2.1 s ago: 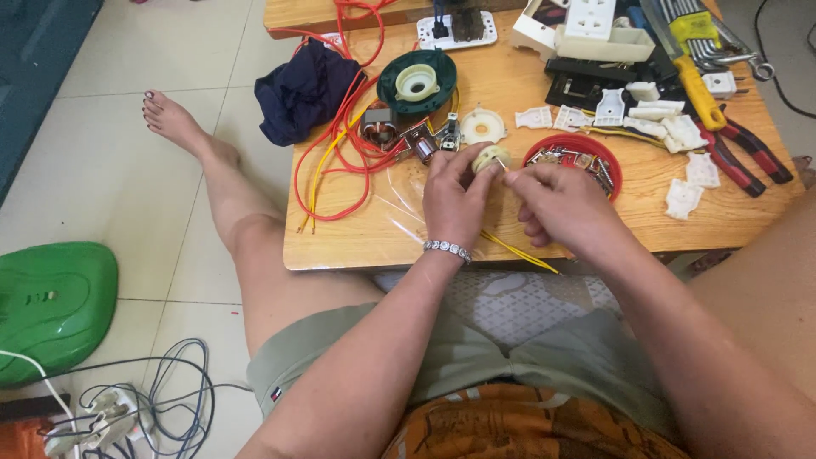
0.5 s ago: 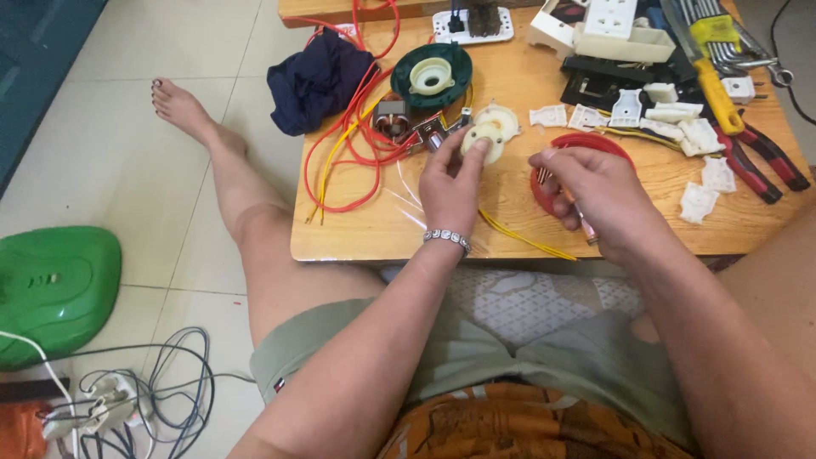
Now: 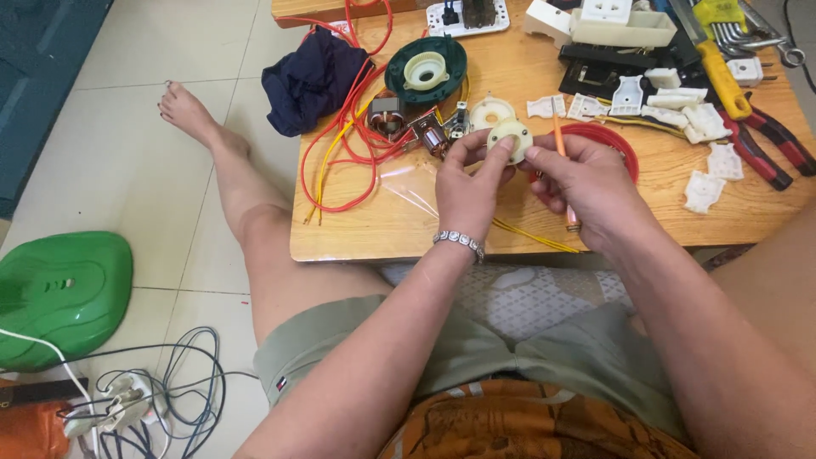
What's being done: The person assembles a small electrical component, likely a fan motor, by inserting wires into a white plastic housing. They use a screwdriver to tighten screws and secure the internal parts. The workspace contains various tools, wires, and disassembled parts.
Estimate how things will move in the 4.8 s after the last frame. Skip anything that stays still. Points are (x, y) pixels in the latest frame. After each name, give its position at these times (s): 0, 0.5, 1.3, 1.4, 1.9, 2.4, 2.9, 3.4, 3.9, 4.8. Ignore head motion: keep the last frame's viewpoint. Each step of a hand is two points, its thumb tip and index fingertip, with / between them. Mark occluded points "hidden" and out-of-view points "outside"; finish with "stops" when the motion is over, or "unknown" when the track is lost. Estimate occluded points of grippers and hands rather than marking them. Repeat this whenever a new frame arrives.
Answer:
round cream plastic housing with yellow wires: (509, 140) (522, 151) (493, 144) (491, 143) (498, 146) stops
small orange screwdriver: (561, 150) (574, 139) (558, 155) (544, 157) (533, 177) (532, 178) stops
left hand: (508, 140)/(491, 133) (520, 151)/(507, 137) (498, 150)/(485, 129) (498, 151)/(486, 128) (501, 155)/(493, 129) stops
right hand: (530, 150)/(534, 145) (544, 146)/(546, 142) (548, 179)/(550, 143) (548, 190)/(543, 148) (538, 204)/(538, 179) (540, 206)/(537, 180) (541, 204)/(534, 180) (541, 203)/(534, 177) (542, 204)/(532, 179) (543, 189)/(533, 177)

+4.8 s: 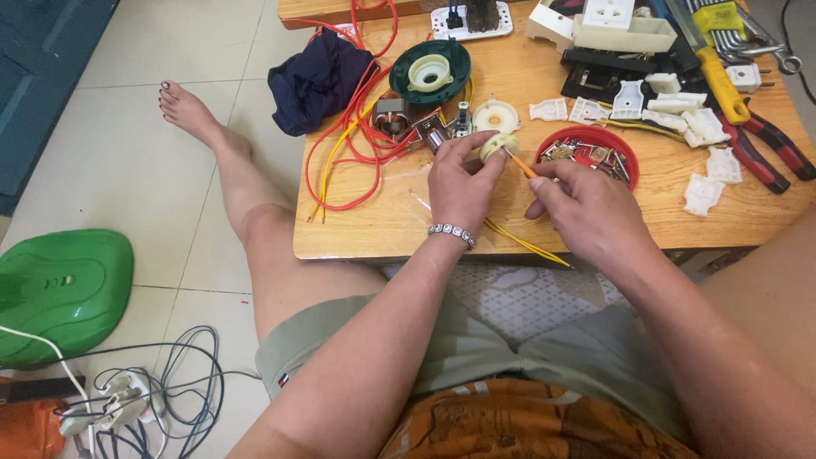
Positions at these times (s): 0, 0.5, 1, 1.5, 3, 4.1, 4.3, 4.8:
small orange screwdriver: (529, 173) (525, 173) (524, 174) (527, 178) (538, 189) (523, 175) (529, 187) (530, 191)
right hand: (545, 188)/(534, 176) (536, 188)/(533, 193) (539, 179)/(525, 194) (539, 178)/(526, 189) (535, 172)/(518, 180) (529, 189)/(525, 173) (531, 179)/(523, 173) (530, 173)/(521, 174)

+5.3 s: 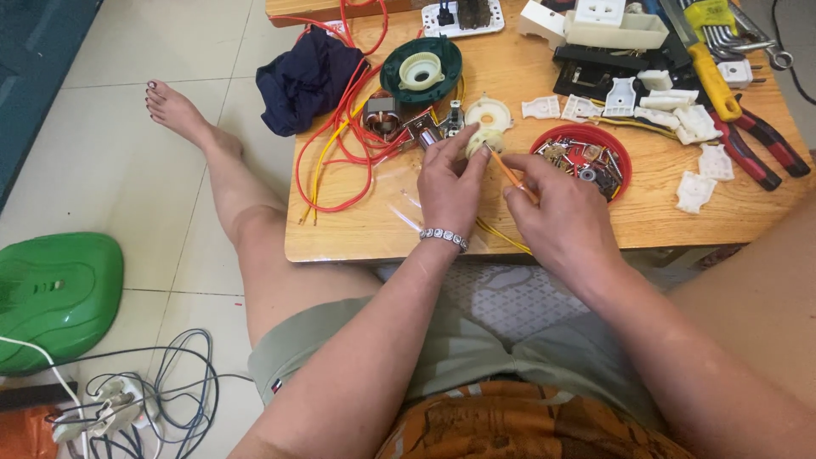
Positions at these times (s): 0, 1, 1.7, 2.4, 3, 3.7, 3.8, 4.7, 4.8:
small orange screwdriver: (516, 181) (518, 185) (514, 189) (521, 184) (524, 182) (518, 158) (519, 159) (515, 169) (514, 168)
right hand: (512, 198)/(504, 165) (520, 172)/(512, 163) (521, 174)/(508, 169) (521, 167)/(505, 162) (523, 149)/(505, 156) (524, 178)/(524, 157) (522, 178)/(521, 156) (527, 194)/(520, 171) (526, 194)/(519, 169)

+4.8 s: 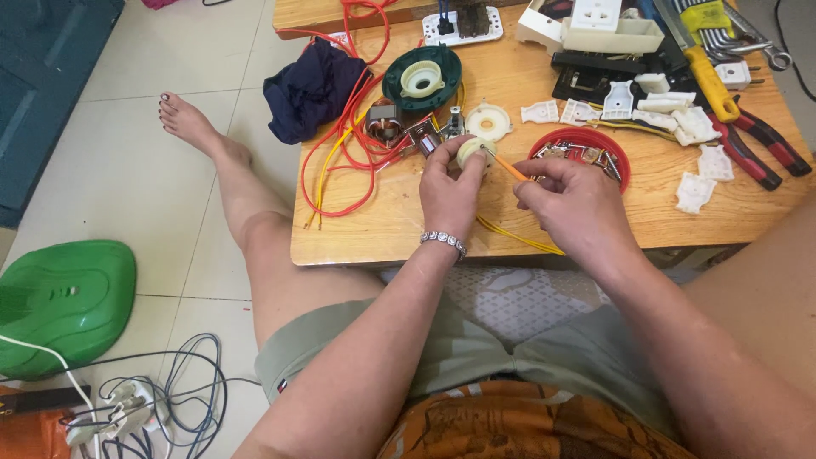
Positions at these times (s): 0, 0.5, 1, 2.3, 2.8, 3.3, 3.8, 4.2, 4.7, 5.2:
small orange screwdriver: (515, 172) (515, 171) (515, 173) (513, 176) (511, 176) (519, 193) (523, 203) (509, 182) (525, 205) (514, 183)
right hand: (527, 197)/(520, 173) (526, 197)/(520, 173) (531, 198)/(522, 173) (528, 189)/(522, 190) (525, 187)/(519, 192) (524, 185)/(507, 189) (522, 181)/(503, 192) (514, 191)/(517, 182) (525, 181)/(517, 184) (518, 200)/(517, 181)

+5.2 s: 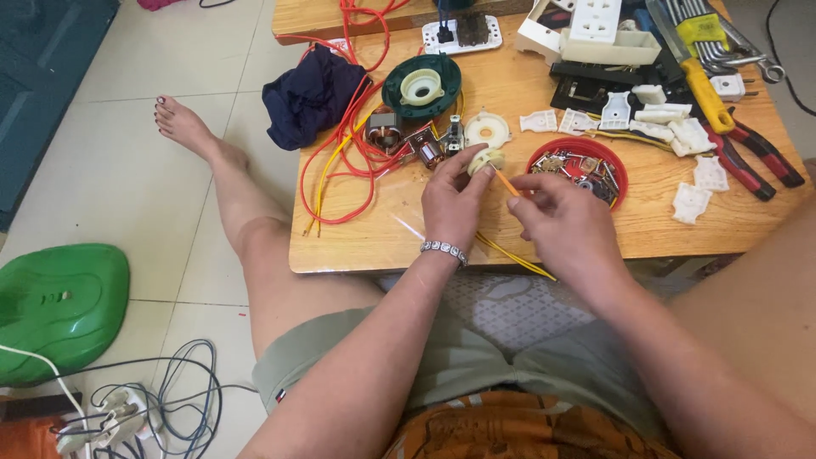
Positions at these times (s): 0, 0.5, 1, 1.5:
right hand: (516, 207)/(516, 188) (524, 191)/(515, 187) stops

